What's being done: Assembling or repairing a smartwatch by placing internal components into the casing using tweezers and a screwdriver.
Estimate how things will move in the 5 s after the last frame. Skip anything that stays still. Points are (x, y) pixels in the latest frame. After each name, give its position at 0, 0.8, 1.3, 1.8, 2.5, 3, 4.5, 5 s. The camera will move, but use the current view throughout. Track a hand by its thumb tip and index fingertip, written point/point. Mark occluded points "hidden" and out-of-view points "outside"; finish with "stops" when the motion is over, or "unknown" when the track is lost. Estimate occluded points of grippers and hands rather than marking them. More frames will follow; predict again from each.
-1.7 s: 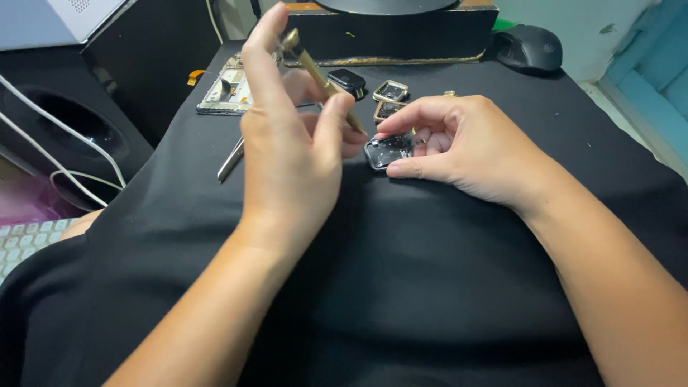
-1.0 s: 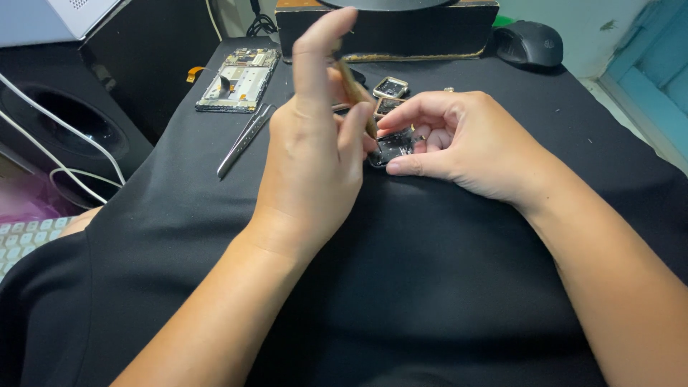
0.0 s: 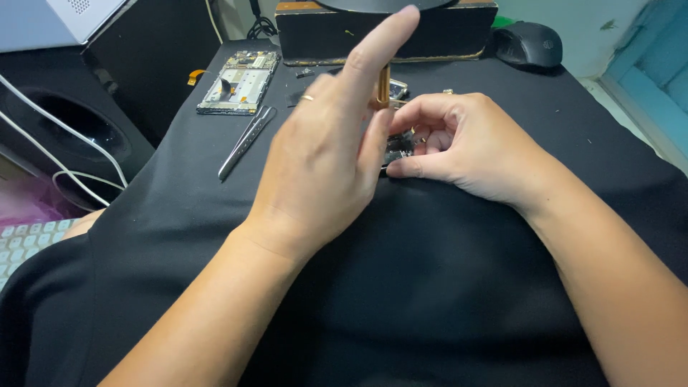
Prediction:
gold precision screwdriver: (383, 91) (380, 86) (379, 85) (378, 87) (370, 105) (322, 79) (347, 92) (357, 85)
left hand: (374, 122)/(403, 19) (377, 120)/(394, 16) (378, 120)/(393, 17) (372, 127)/(390, 16) (382, 126)/(377, 56) (337, 91)/(325, 69) (362, 97)/(332, 73) (370, 100)/(353, 53)
right hand: (388, 173)/(381, 139) (389, 174)/(386, 139) (389, 175)/(384, 137) (390, 172)/(384, 139) (390, 174)/(385, 148) (390, 171)/(381, 129) (389, 176)/(382, 118) (392, 172)/(383, 114)

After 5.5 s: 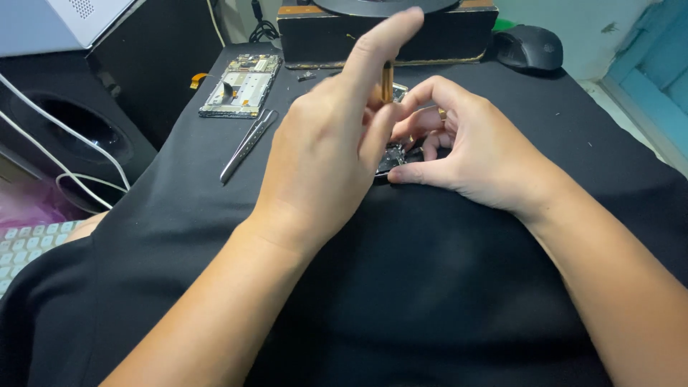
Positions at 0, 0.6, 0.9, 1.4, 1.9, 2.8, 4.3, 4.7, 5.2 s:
gold precision screwdriver: (387, 89) (388, 103) (387, 102) (389, 99) (391, 94) (382, 89) (364, 92) (278, 68) (268, 68)
left hand: (384, 114)/(410, 22) (395, 123)/(420, 52) (380, 129)/(417, 44) (375, 133)/(418, 32) (377, 122)/(421, 21) (378, 122)/(400, 13) (375, 117)/(366, 12) (296, 86)/(289, 70) (283, 69)/(273, 66)
right hand: (389, 179)/(403, 123) (386, 187)/(395, 147) (380, 186)/(377, 177) (380, 191)/(374, 170) (381, 189)/(376, 166) (383, 187)/(382, 164) (384, 185)/(375, 155) (389, 176)/(380, 140) (392, 172)/(384, 129)

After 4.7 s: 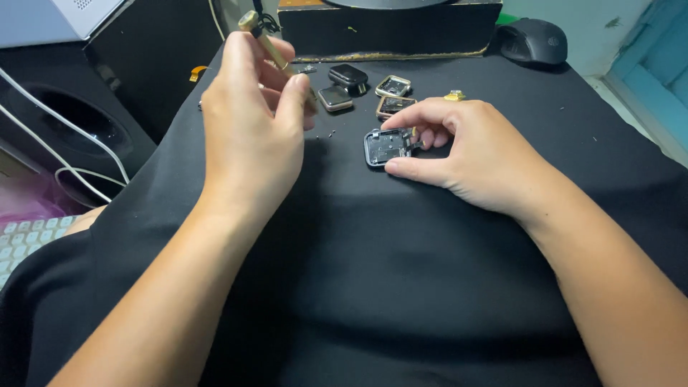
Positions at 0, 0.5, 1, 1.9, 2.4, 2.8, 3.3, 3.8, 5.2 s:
gold precision screwdriver: (279, 60) (270, 60) (325, 91) (337, 91) (271, 78) (264, 74) (317, 118) (338, 134) (351, 132)
left hand: (297, 79)/(291, 62) (285, 61)/(275, 58) (349, 98)/(301, 50) (358, 99)/(324, 49) (287, 76)/(270, 74) (277, 65)/(264, 66) (345, 113)/(303, 104) (362, 132)/(336, 126) (378, 131)/(358, 122)
right hand: (391, 171)/(382, 135) (394, 167)/(387, 124) (392, 169)/(392, 127) (392, 169)/(393, 127) (396, 168)/(389, 125) (395, 170)/(389, 125) (394, 168)/(398, 126) (393, 168)/(404, 127) (392, 171)/(404, 132)

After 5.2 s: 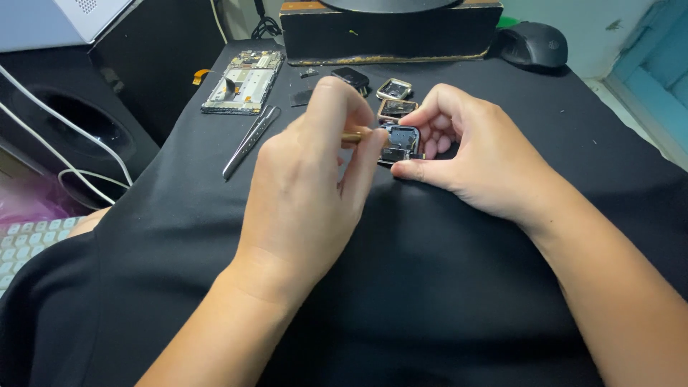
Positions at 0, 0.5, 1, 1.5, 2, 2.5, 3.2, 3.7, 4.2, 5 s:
gold precision screwdriver: (351, 137) (348, 139) (351, 132) (350, 132) (348, 130) (345, 131) (349, 134) (344, 131) (320, 116) (273, 100)
left hand: (379, 136)/(358, 127) (376, 140)/(359, 119) (379, 135)/(361, 111) (379, 138)/(361, 109) (379, 144)/(368, 105) (376, 137)/(358, 106) (374, 141)/(369, 114) (377, 137)/(357, 112) (353, 119)/(332, 77) (251, 87)/(269, 42)
right hand: (392, 174)/(405, 135) (392, 174)/(404, 134) (392, 173)/(407, 135) (392, 174)/(405, 135) (393, 173)/(407, 135) (392, 173)/(409, 135) (394, 173)/(410, 136) (393, 172)/(414, 137) (394, 174)/(410, 135) (391, 167)/(389, 129)

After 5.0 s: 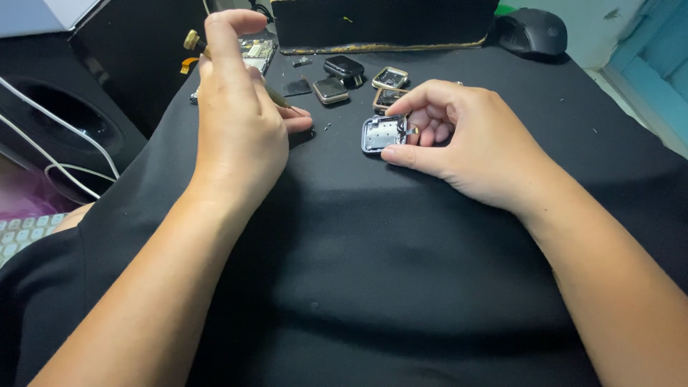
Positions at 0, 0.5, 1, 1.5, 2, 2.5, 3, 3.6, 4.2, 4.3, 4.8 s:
gold precision screwdriver: (263, 88) (267, 93) (238, 79) (231, 83) (249, 92) (225, 69) (231, 72) (233, 78) (248, 76) (252, 75) (298, 111)
dark grey smartwatch casing: (384, 134) (381, 138) (356, 122) (281, 106) (288, 106) stops
rose gold smartwatch casing: (390, 99) (390, 99) (400, 95) (408, 92) (415, 89) (422, 86) (429, 82) stops
pale gold smartwatch casing: (390, 78) (390, 78) (390, 78) (390, 78) (390, 78) (389, 73) (389, 73) (389, 73) (372, 120) (371, 121) (380, 132)
left hand: (240, 75)/(258, 26) (244, 81)/(261, 43) (207, 67)/(210, 37) (197, 67)/(192, 26) (217, 67)/(214, 29) (229, 66)/(235, 35) (234, 72)/(243, 37) (235, 85)/(249, 46) (248, 91)/(263, 42) (266, 86)/(263, 27) (324, 131)/(304, 63)
right hand: (387, 158)/(385, 118) (385, 159)/(384, 129) (356, 142)/(363, 115) (277, 116)/(299, 85) (413, 102)/(428, 92) (377, 86)/(386, 71) (396, 95)/(398, 94) (424, 43)/(418, 39) (364, 135)/(375, 116) (367, 132)/(377, 113) (375, 154)/(370, 125)

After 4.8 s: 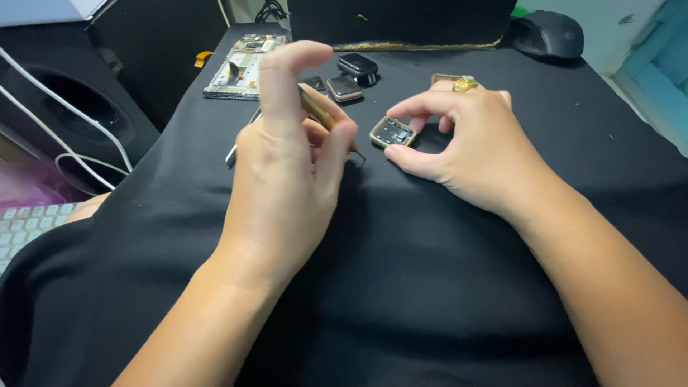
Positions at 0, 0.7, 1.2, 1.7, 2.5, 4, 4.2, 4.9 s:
gold precision screwdriver: (316, 110) (332, 122) (326, 124) (336, 126) (369, 149) (381, 155) (372, 165) (377, 153)
pale gold smartwatch casing: (393, 133) (395, 156) (394, 152) (398, 153) stops
left hand: (341, 130)/(325, 62) (361, 128)/(323, 94) (355, 130)/(322, 96) (359, 137)/(338, 94) (363, 151)/(341, 134) (370, 158)/(364, 162) (356, 147)/(355, 160) (374, 161)/(366, 167)
right hand: (387, 154)/(384, 126) (394, 180)/(389, 147) (396, 179)/(394, 150) (397, 179)/(396, 149) (401, 173)/(398, 144) stops

